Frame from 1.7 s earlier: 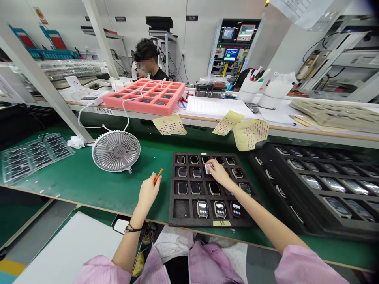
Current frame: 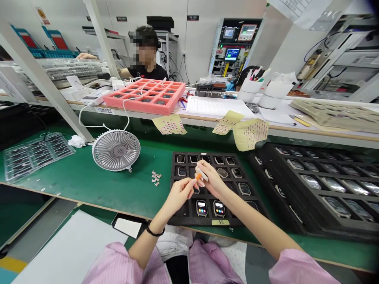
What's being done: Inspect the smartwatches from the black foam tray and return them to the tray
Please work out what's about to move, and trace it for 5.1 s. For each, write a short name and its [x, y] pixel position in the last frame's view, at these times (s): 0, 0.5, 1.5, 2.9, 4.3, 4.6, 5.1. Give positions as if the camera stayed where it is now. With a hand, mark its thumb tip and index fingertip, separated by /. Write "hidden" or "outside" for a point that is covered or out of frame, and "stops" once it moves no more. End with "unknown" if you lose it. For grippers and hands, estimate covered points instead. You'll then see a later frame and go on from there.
orange stick tool: [197, 178] [195, 176] [159, 171] [183, 174] [161, 173] [153, 181] [176, 207]
silver smartwatch: [202, 174] [201, 173] [199, 165] hidden hidden hidden [195, 167]
silver smartwatch: [182, 171] [182, 171] [182, 171] [184, 171] [186, 164] [177, 172] [180, 165]
left hand: [197, 179]/[197, 189] [196, 177]/[197, 186] [167, 172]/[161, 180] [183, 174]/[183, 185] [166, 171]/[165, 181] [160, 180]/[158, 182] [182, 236]/[176, 209]
right hand: [197, 164]/[199, 168] [195, 164]/[198, 167] [196, 160]/[197, 161] [180, 163]/[179, 163] [185, 158]/[186, 156] [175, 169]/[176, 169] [184, 189]/[181, 185]

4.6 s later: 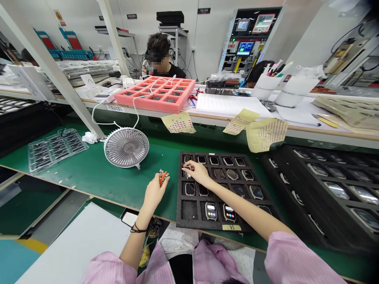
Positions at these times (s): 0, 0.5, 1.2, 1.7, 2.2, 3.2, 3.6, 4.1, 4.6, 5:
orange stick tool: [161, 179] [183, 206] [180, 184] [192, 181] [192, 181] [161, 178] [163, 182] [180, 176] [202, 182] [202, 182]
silver smartwatch: [187, 171] [191, 165] stops
silver smartwatch: [189, 189] [189, 187] [189, 175] [196, 177] [198, 178] [194, 172] [192, 178] stops
silver smartwatch: [203, 190] [203, 190] [203, 190] [203, 190] [203, 190] [203, 190] [203, 190] [204, 179] [216, 177] [214, 179]
left hand: [168, 178]/[165, 180] [189, 236]/[183, 208] [179, 186]/[183, 188] [191, 183]/[192, 193] [193, 184]/[194, 194] [163, 180]/[161, 186] [170, 180]/[165, 178] [178, 179]/[179, 181] [203, 182]/[202, 193] [203, 183]/[201, 195]
right hand: [183, 168]/[184, 168] [192, 189]/[188, 184] [185, 172]/[185, 171] [191, 168]/[193, 171] [191, 170]/[193, 172] [192, 169]/[192, 168] [203, 176]/[201, 170] [201, 181]/[198, 175] [205, 169]/[205, 173] [204, 169]/[205, 173]

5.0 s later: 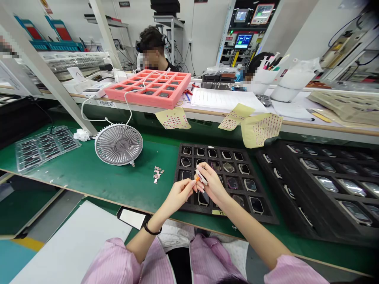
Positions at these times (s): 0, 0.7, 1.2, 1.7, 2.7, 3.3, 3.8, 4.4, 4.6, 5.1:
orange stick tool: [196, 179] [197, 181] [190, 175] [158, 176] [206, 175] [216, 181] [214, 181] [164, 165] [162, 171] [166, 168]
left hand: [197, 180]/[195, 191] [198, 181]/[198, 192] [198, 177]/[192, 186] [162, 175]/[158, 184] [206, 178]/[207, 183] [220, 182]/[215, 195] [217, 179]/[211, 191] [170, 164]/[167, 172] [167, 170]/[163, 177] [170, 169]/[174, 171]
right hand: [197, 166]/[199, 170] [195, 168]/[198, 171] [196, 169]/[197, 169] [204, 173]/[203, 165] [223, 172]/[222, 171] [220, 170]/[219, 173] [216, 171]/[216, 173] [219, 173]/[218, 175] [223, 174]/[222, 174] [235, 178]/[238, 174]

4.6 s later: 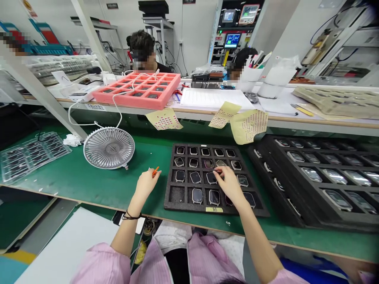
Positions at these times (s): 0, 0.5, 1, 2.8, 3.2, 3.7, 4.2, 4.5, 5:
orange stick tool: [155, 172] [159, 169] [157, 170] [184, 172] [151, 175] [166, 169] [213, 184] stops
silver smartwatch: [242, 181] [242, 181] [242, 181] [242, 181] [242, 178] [242, 176] [222, 179] stops
left hand: [160, 171]/[157, 178] [162, 170]/[167, 171] [159, 174]/[162, 175] [189, 177]/[185, 183] [154, 177]/[151, 183] [165, 175]/[166, 176] [208, 187]/[209, 197] stops
right hand: [215, 172]/[214, 172] [227, 175]/[231, 171] [221, 177]/[220, 170] unknown

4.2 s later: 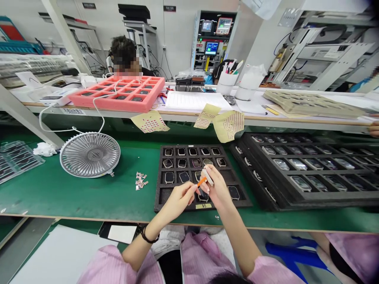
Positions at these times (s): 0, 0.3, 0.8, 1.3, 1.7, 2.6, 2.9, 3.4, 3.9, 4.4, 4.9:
orange stick tool: [201, 182] [199, 182] [200, 183] [200, 183] [200, 183] [200, 183] [189, 177] [138, 177] [136, 179] [173, 176] [213, 189]
silver smartwatch: [208, 177] [206, 177] [206, 178] [207, 178] [206, 179] [204, 180] [197, 186] [225, 172] stops
silver smartwatch: [233, 192] [233, 192] [233, 192] [233, 192] [233, 192] [233, 192] [233, 192] [233, 192] [233, 192] [233, 188] [220, 184]
left hand: [196, 186]/[198, 196] [195, 186]/[197, 196] [195, 186]/[198, 196] [195, 186]/[199, 195] [198, 187]/[199, 197] [197, 184]/[197, 195] [196, 179]/[190, 189] [142, 178]/[139, 186] [139, 180]/[136, 187] [171, 181]/[172, 184] [209, 191]/[210, 204]
right hand: [205, 167]/[205, 170] [202, 168]/[205, 172] [202, 168]/[204, 174] [204, 168]/[205, 173] [203, 169]/[204, 176] [199, 171]/[205, 182] [197, 176]/[197, 175] [224, 170]/[222, 171] [230, 175]/[231, 173] [230, 181]/[229, 181] [217, 173]/[216, 177]

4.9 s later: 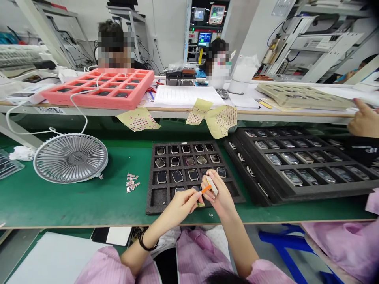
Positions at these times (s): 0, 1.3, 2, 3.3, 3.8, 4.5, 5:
orange stick tool: [205, 190] [167, 178] [134, 177] [203, 187] [201, 190] [199, 190] [181, 186]
silver smartwatch: [211, 185] hidden [219, 185] [232, 189] stops
purple smartwatch: [211, 190] [211, 190] [211, 190] [210, 185] [209, 187] [205, 188] [204, 187]
left hand: [200, 193]/[202, 206] [172, 183]/[166, 192] [138, 179]/[134, 180] [201, 190]/[200, 202] [199, 193]/[198, 206] [198, 192]/[197, 205] [186, 186]/[180, 196]

